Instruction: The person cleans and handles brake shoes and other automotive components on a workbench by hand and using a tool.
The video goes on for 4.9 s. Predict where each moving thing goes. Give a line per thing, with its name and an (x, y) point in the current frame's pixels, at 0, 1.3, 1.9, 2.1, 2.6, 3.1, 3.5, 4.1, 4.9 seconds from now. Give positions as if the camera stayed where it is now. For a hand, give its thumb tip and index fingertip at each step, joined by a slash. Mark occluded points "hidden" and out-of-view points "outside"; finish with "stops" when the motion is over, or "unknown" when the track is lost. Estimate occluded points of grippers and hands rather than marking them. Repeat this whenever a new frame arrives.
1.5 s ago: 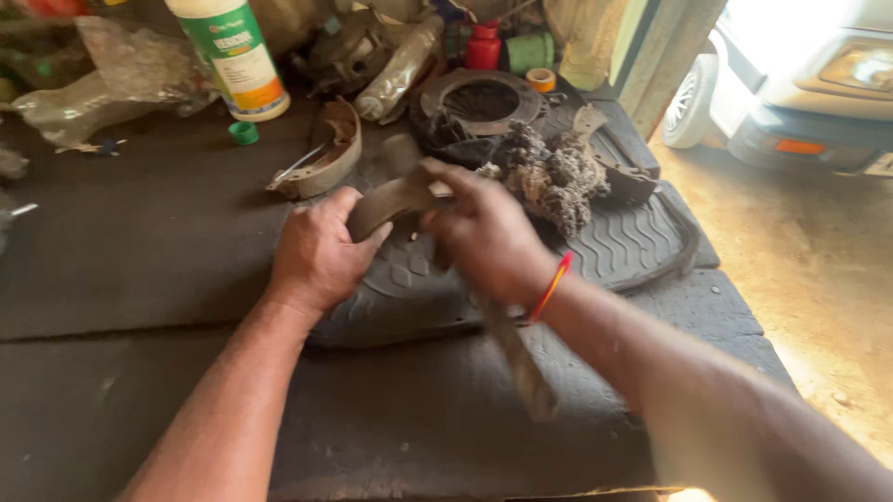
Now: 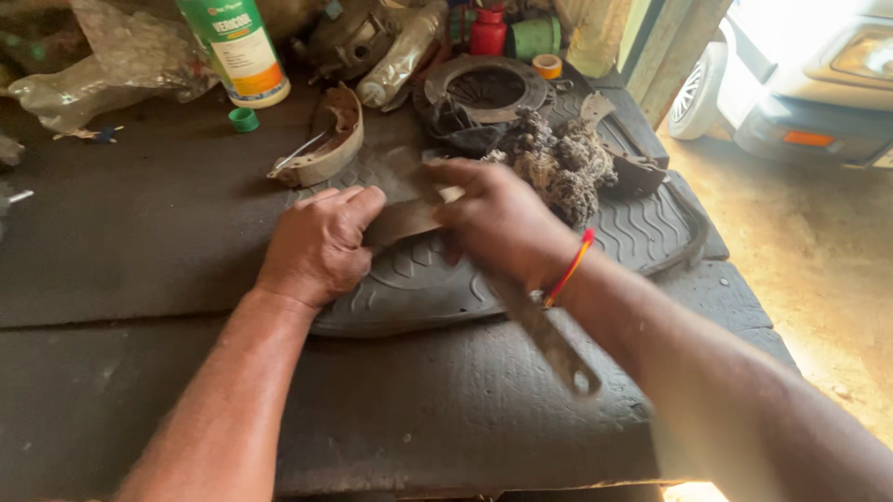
curved brake shoe: (405, 219) (416, 220) (405, 217) (414, 209) (424, 214) (421, 209) (421, 213) (417, 197) (416, 188)
long flat metal blade: (500, 276) (518, 256) (517, 253) (533, 251) (531, 247) (516, 256) (487, 270) (485, 291) (494, 257)
left hand: (368, 236)/(375, 216) (371, 238)/(382, 218) (385, 256)/(363, 203) (413, 251)/(381, 203) (432, 240)/(400, 196) (436, 236)/(401, 197) (440, 236)/(404, 198) (433, 234)/(414, 194) (429, 216)/(407, 175)
right hand: (441, 215)/(428, 172) (460, 194)/(450, 148) (474, 206)/(468, 154) (491, 195)/(487, 142) (494, 193)/(486, 140) (457, 195)/(450, 142) (458, 204)/(459, 140) (438, 226)/(425, 162) (454, 201)/(448, 142)

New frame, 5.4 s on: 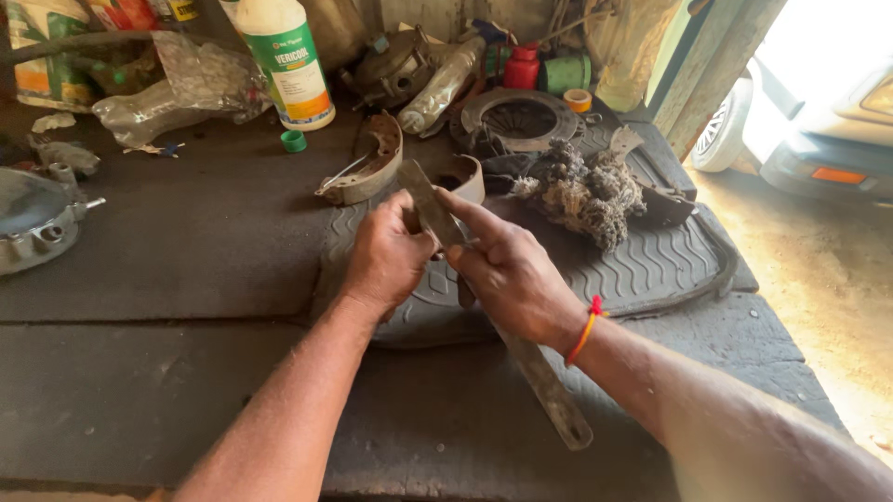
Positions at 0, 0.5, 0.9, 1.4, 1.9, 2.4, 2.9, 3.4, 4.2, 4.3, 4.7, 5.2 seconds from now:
curved brake shoe: (458, 192) (456, 194) (439, 204) (440, 203) (437, 205) (438, 208) (442, 213) (449, 227) stops
long flat metal blade: (494, 304) (493, 305) (500, 290) (499, 293) (495, 296) (506, 299) (509, 303) (530, 277) (532, 288) (541, 266) (534, 272) (549, 256)
left hand: (451, 225)/(446, 201) (442, 229)/(437, 199) (448, 223)/(441, 203) (447, 226)/(437, 197) (445, 223)/(436, 199) (442, 230)/(437, 202) (444, 238)/(447, 209) (453, 254)/(436, 201) (446, 257)/(427, 228) (445, 257)/(429, 228) (443, 258)/(425, 229) (439, 264)/(439, 224)
right hand: (462, 246)/(451, 183) (460, 246)/(455, 185) (452, 247)/(446, 187) (455, 249)/(450, 190) (448, 252)/(440, 197) (472, 248)/(467, 189) (477, 252)/(465, 192) (496, 226)/(490, 175) (496, 243)/(483, 185) (500, 230)/(487, 172) (499, 241)/(477, 185) (510, 228)/(493, 176)

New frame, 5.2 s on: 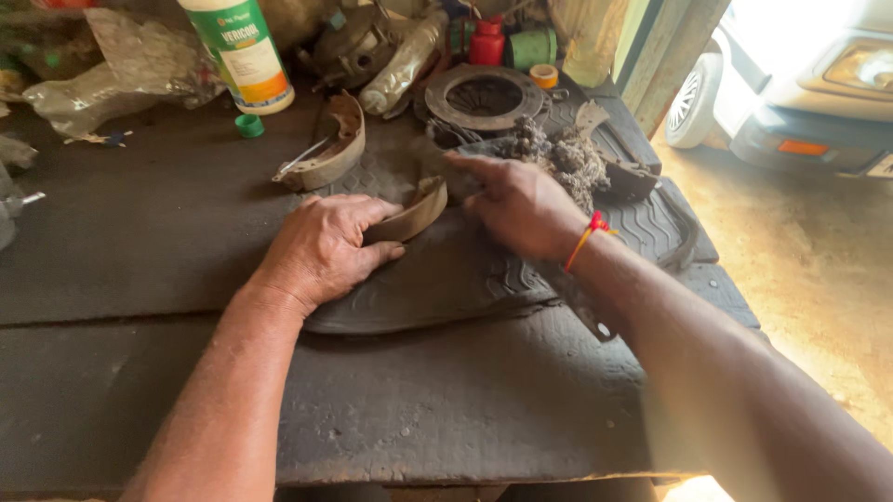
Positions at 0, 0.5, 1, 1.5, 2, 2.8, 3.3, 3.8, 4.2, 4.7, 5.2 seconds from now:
curved brake shoe: (410, 219) (397, 195) (385, 195) (393, 198) (389, 205) (388, 206) (387, 208) (381, 207) (388, 208) (386, 208) (404, 189)
long flat metal blade: (516, 240) (533, 236) (510, 243) (501, 240) (501, 254) (510, 239) (426, 248) (465, 231) (481, 233) (468, 226) (497, 247)
left hand: (403, 252)/(402, 211) (397, 214)/(385, 193) (371, 200)/(370, 204) (367, 188)/(371, 208) (358, 182)/(367, 205) (355, 173)/(380, 189) (353, 187)/(374, 197) (331, 146)/(362, 184) (320, 144)/(373, 185) (318, 147)/(373, 188) (418, 193)/(407, 176)
right hand: (476, 212)/(457, 158) (487, 193)/(475, 141) (473, 196)/(472, 150) (449, 201)/(434, 152) (446, 209)/(432, 155) (464, 205)/(456, 153) (395, 227)/(381, 187) (438, 197)/(425, 171) (447, 196)/(432, 170) (430, 200)/(421, 183) (462, 178)/(453, 152)

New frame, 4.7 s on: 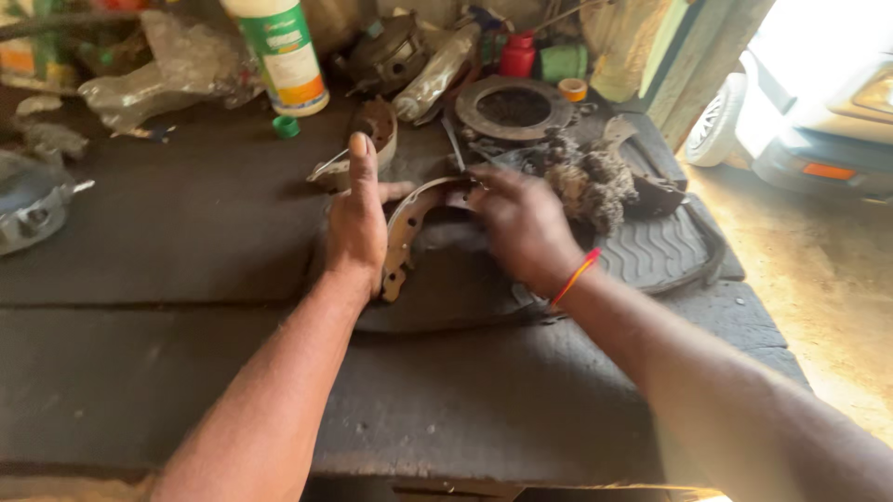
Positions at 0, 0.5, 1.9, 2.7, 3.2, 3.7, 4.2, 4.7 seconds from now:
curved brake shoe: (414, 209) (433, 191) (431, 190) (436, 176) (441, 178) (429, 187) (455, 180) (440, 183)
long flat metal blade: (495, 230) (522, 251) (499, 225) (520, 232) (497, 224) (486, 226) (436, 261) (487, 222)
left hand: (354, 147)/(401, 190) (448, 195)/(435, 178) (429, 235)/(423, 191) (428, 231)/(416, 175) (437, 235)/(423, 178) (433, 237)/(420, 180) (425, 238)/(428, 177) (433, 240)/(433, 189)
right hand: (460, 202)/(451, 186) (491, 183)/(482, 157) (469, 191)/(464, 155) (489, 174)/(478, 143) (475, 185)/(471, 143) (464, 206)/(458, 147) (438, 247)/(401, 197) (480, 209)/(460, 157)

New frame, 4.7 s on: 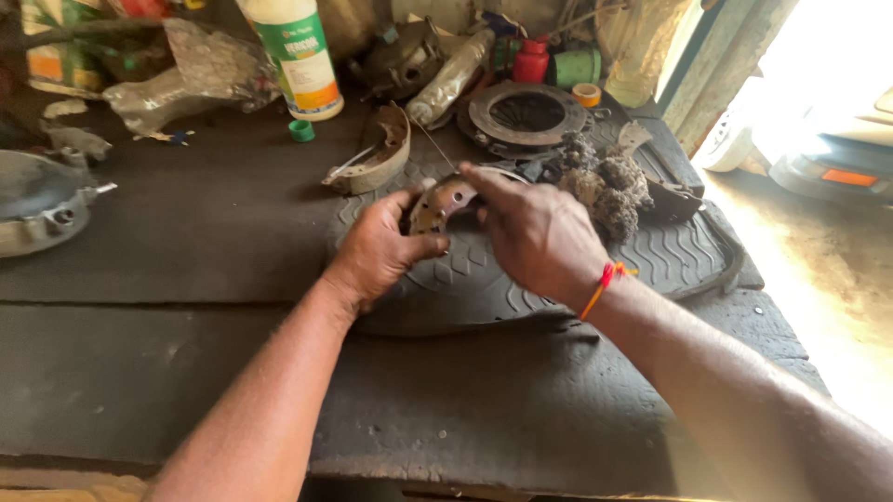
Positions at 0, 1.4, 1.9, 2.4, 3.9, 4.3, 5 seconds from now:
long flat metal blade: (502, 229) (511, 235) (513, 252) (521, 231) (495, 270) (463, 273) (546, 238)
left hand: (448, 245)/(448, 195) (450, 247)/(447, 190) (446, 247)/(443, 189) (447, 249)/(441, 194) (447, 233)/(437, 189) (437, 230)/(439, 190) (450, 231)/(438, 176)
right hand: (495, 215)/(477, 164) (480, 222)/(469, 178) (454, 229)/(445, 195) (482, 206)/(471, 174) (475, 220)/(465, 189) (447, 249)/(439, 211) (509, 183)/(504, 158)

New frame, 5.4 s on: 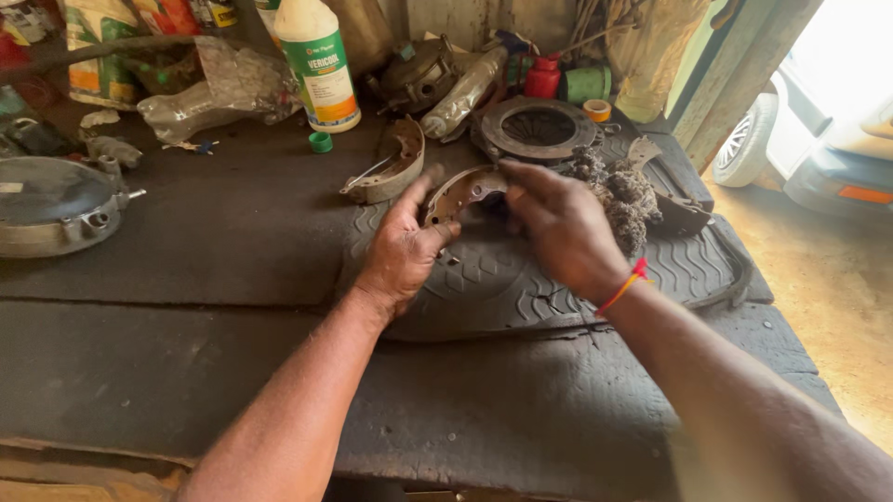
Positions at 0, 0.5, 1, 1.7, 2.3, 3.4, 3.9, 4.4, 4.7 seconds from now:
curved brake shoe: (467, 183) (465, 187) (460, 189) (456, 190) (473, 181) (471, 209) (467, 202) (450, 201) (449, 200)
long flat metal blade: (541, 230) (509, 233) (503, 234) (502, 238) (529, 231) (560, 255) (553, 242) (570, 250) (556, 247)
left hand: (457, 224)/(440, 166) (451, 222)/(407, 158) (452, 227)/(406, 150) (452, 231)/(411, 157) (454, 228)/(414, 154) (447, 247)/(426, 219) (448, 246)/(424, 220) (425, 243)/(405, 216) (429, 234)/(416, 199)
right hand: (507, 192)/(494, 163) (485, 209)/(476, 178) (474, 216)/(466, 178) (467, 221)/(456, 188) (493, 218)/(487, 181) (538, 217)/(533, 176) (536, 210)/(527, 172) (551, 218)/(542, 184) (542, 224)/(531, 174)

